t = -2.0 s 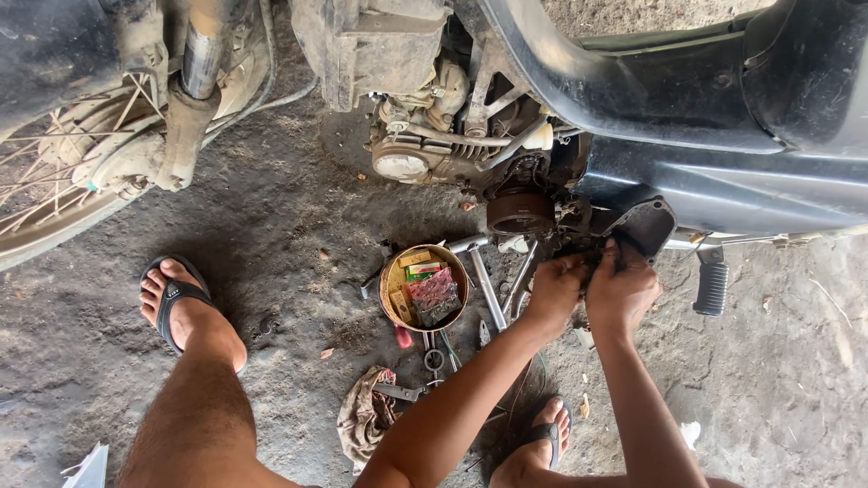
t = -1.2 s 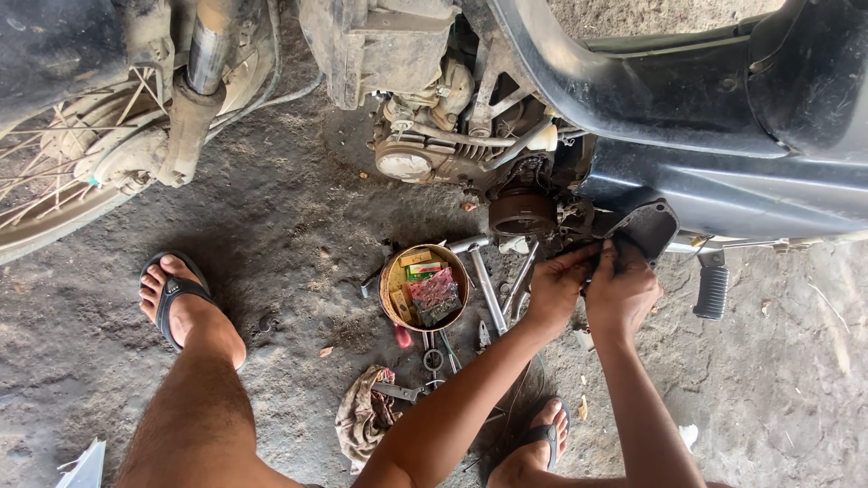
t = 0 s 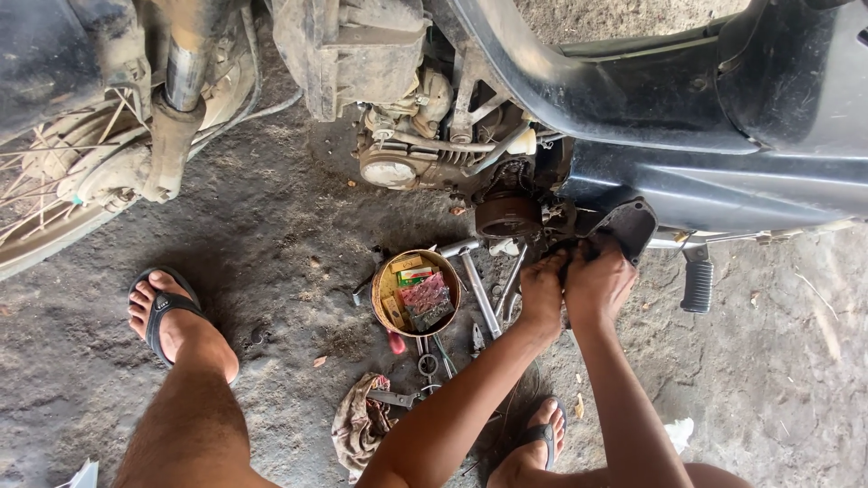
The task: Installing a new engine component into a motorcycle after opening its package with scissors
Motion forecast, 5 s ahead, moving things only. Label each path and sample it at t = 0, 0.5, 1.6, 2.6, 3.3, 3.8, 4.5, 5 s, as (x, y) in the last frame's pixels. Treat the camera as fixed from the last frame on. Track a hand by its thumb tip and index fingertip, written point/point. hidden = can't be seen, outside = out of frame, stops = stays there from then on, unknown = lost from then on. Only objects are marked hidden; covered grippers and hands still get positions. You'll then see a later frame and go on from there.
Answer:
left hand: (562, 259)/(573, 265) (553, 262)/(574, 285) (577, 252)/(583, 262) (584, 258)/(592, 253) (586, 263)/(588, 250) (575, 249)/(575, 248) (563, 251)/(574, 254) (550, 263)/(570, 280)
right hand: (581, 245)/(587, 251) (585, 246)/(590, 254) (584, 263)/(591, 260) (587, 264)/(596, 242) (595, 267)/(604, 240) (593, 265)/(598, 249) (578, 248)/(581, 263) (575, 249)/(578, 268)

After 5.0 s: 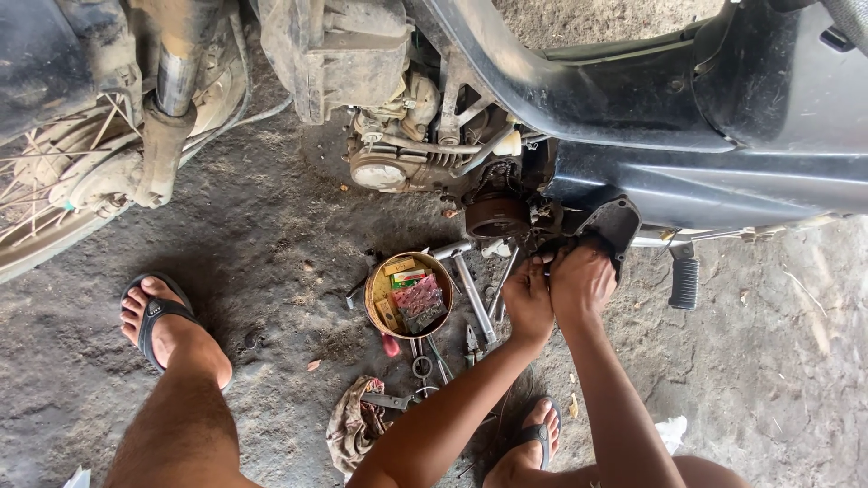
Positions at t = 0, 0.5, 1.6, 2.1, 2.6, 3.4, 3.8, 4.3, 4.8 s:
left hand: (542, 262)/(561, 278) (560, 246)/(570, 267) (576, 254)/(581, 252) (556, 254)/(573, 262) (544, 264)/(565, 264) (567, 250)/(576, 258) stops
right hand: (567, 248)/(571, 266) (576, 264)/(580, 260) (579, 261)/(589, 235) (566, 245)/(569, 259) (565, 248)/(566, 268) (573, 272)/(577, 261) (573, 273)/(589, 247) (571, 262)/(594, 238) (569, 261)/(579, 234)

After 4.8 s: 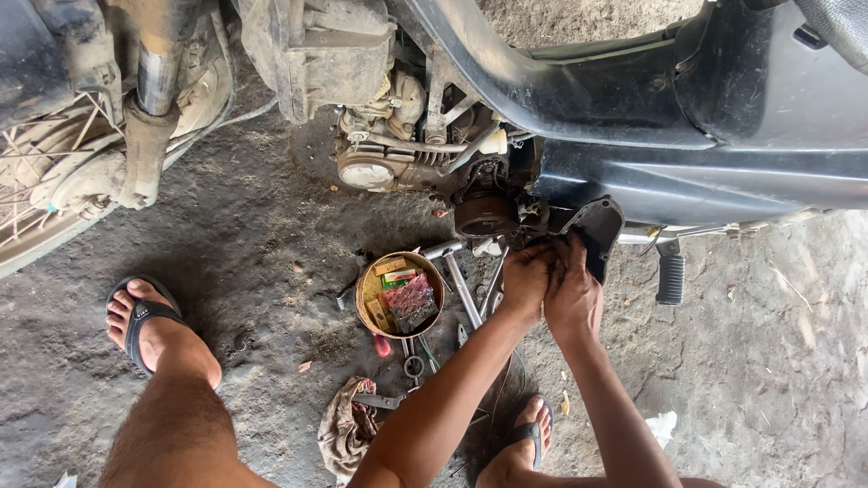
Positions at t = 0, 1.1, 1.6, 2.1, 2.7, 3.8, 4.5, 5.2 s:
dark metal engine side cover: (578, 235) (578, 235) (579, 234) (564, 231) (563, 230) (557, 236) (559, 239) (562, 241)
left hand: (555, 253)/(565, 256) (557, 264)/(567, 249) (564, 245)/(567, 253) (563, 230)/(553, 231) (555, 237)/(552, 240) (527, 277)/(523, 254) (546, 261)/(547, 265) (538, 253)/(536, 256)
right hand: (560, 261)/(570, 234) (562, 259)/(558, 267) (564, 264)/(559, 263) (583, 254)/(614, 228) (578, 258)/(594, 236) (578, 251)/(593, 228) (569, 257)/(585, 240) (575, 259)/(575, 244)

